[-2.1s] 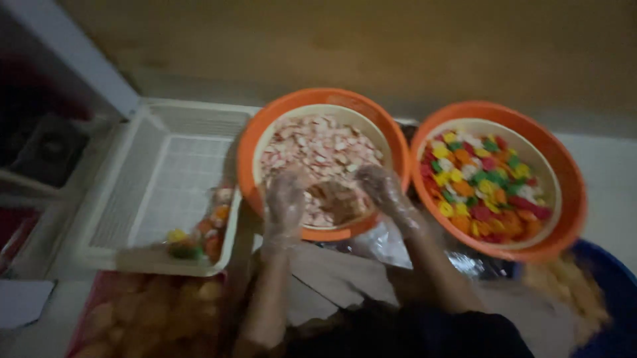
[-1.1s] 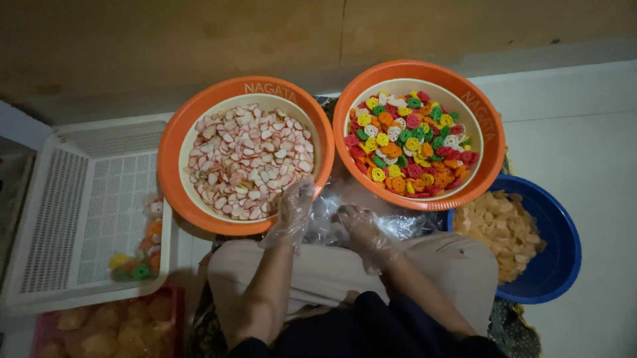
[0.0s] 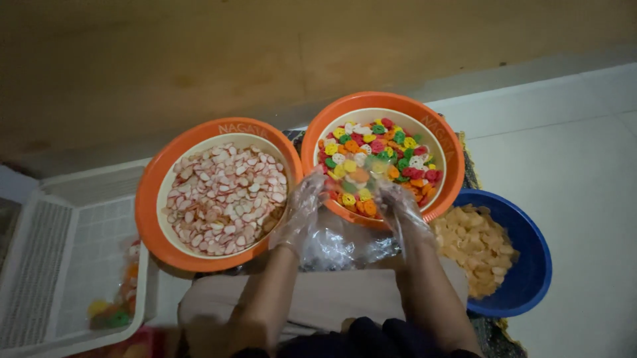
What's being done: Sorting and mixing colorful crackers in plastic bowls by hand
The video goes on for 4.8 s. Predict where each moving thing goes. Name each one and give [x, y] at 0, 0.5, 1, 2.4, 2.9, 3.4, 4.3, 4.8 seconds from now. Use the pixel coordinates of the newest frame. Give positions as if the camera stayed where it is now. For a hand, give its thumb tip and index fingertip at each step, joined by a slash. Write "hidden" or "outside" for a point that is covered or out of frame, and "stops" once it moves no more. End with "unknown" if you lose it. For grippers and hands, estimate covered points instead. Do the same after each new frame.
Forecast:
small clear plastic bag: [350, 184] [354, 187] [355, 187] [356, 191] [355, 196] [363, 197] [351, 199] [357, 197]
left hand: [305, 181]/[314, 173] [323, 177]/[320, 177] [340, 185]/[338, 177] [341, 188]/[341, 197] [346, 192]/[346, 200] [355, 191]/[358, 194] [340, 191]/[340, 198] [348, 190]/[349, 196]
right hand: [380, 189]/[386, 188] [380, 196]/[382, 194] [375, 188]/[375, 191] [354, 192]/[364, 180] [357, 199]/[365, 198] [363, 193]/[377, 194] [383, 202]/[390, 194] [378, 187]/[380, 180]

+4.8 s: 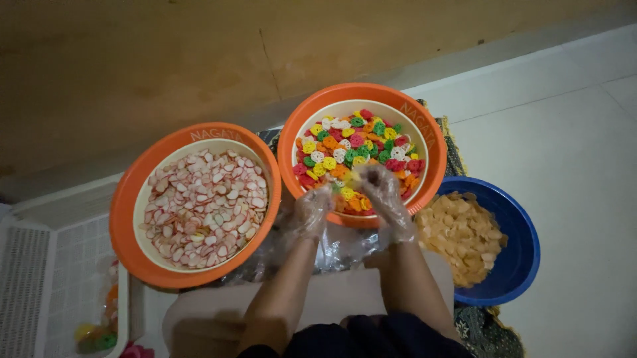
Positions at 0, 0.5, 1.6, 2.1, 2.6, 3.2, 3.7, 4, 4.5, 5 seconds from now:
right hand: [357, 184]/[359, 177] [350, 183]/[353, 178] [342, 229]/[348, 199] [342, 184]/[343, 172] [353, 173]/[353, 166] [334, 212]/[352, 208] [347, 179]/[356, 172] [347, 187]/[349, 190] [362, 169]/[366, 166] [348, 207]/[355, 211]

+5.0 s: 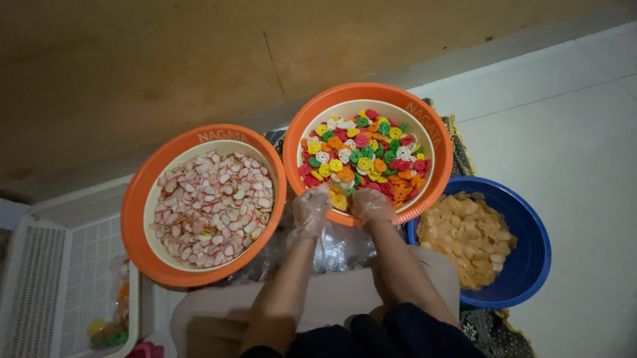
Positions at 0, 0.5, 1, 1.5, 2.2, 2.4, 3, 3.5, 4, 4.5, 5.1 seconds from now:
red wheel-shaped crackers: hidden hidden hidden hidden hidden hidden [365, 183] [341, 199] [340, 202] [341, 201] hidden
right hand: [354, 207]/[360, 211] [349, 172]/[354, 168] [348, 185]/[343, 181] [344, 195]/[346, 180] [369, 205]/[377, 201] [375, 213]/[381, 204] [363, 178]/[365, 174] [344, 195]/[342, 189] [354, 212]/[360, 209] [355, 217]/[364, 210] [348, 196]/[352, 193]

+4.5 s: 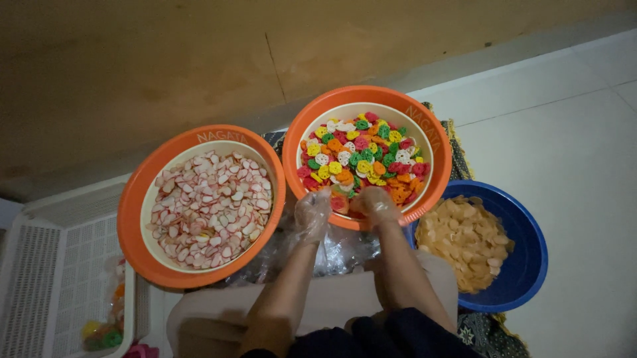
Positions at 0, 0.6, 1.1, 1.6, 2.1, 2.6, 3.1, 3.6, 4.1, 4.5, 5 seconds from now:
right hand: [353, 219]/[362, 212] [345, 198]/[350, 195] [360, 182]/[361, 177] [349, 232]/[350, 215] [351, 213]/[358, 211] [338, 197]/[338, 192] [342, 198]/[346, 191] [364, 178]/[373, 157] [364, 188]/[367, 184] [372, 187]/[374, 188] [342, 193]/[340, 189]

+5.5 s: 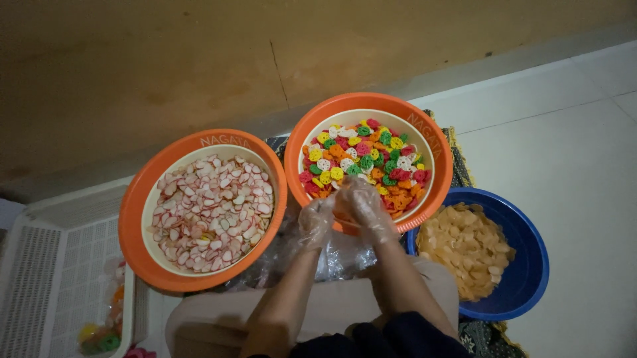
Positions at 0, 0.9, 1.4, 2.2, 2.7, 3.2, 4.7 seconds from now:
right hand: [337, 198]/[339, 198] [370, 212]/[371, 204] [339, 200]/[341, 195] [359, 211]/[359, 199] [365, 192]/[369, 187] [338, 191]/[341, 186] [352, 186]/[354, 184]

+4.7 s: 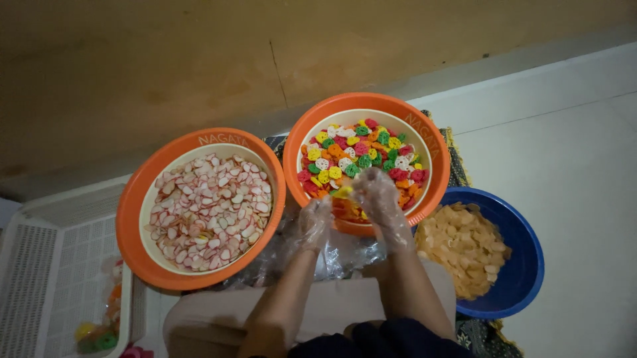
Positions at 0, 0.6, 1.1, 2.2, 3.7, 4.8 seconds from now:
small clear plastic bag: [340, 207] [340, 208] [340, 208] [341, 209] [334, 213] [83, 278]
left hand: [328, 197]/[331, 210] [331, 199]/[334, 209] [327, 200]/[328, 212] [329, 201]/[330, 214] [336, 220]/[320, 208] [63, 290]/[63, 289]
right hand: [352, 186]/[353, 184] [345, 187]/[350, 191] [372, 210]/[370, 212] [349, 198]/[352, 195] [341, 202]/[343, 192] [108, 260]/[108, 253]

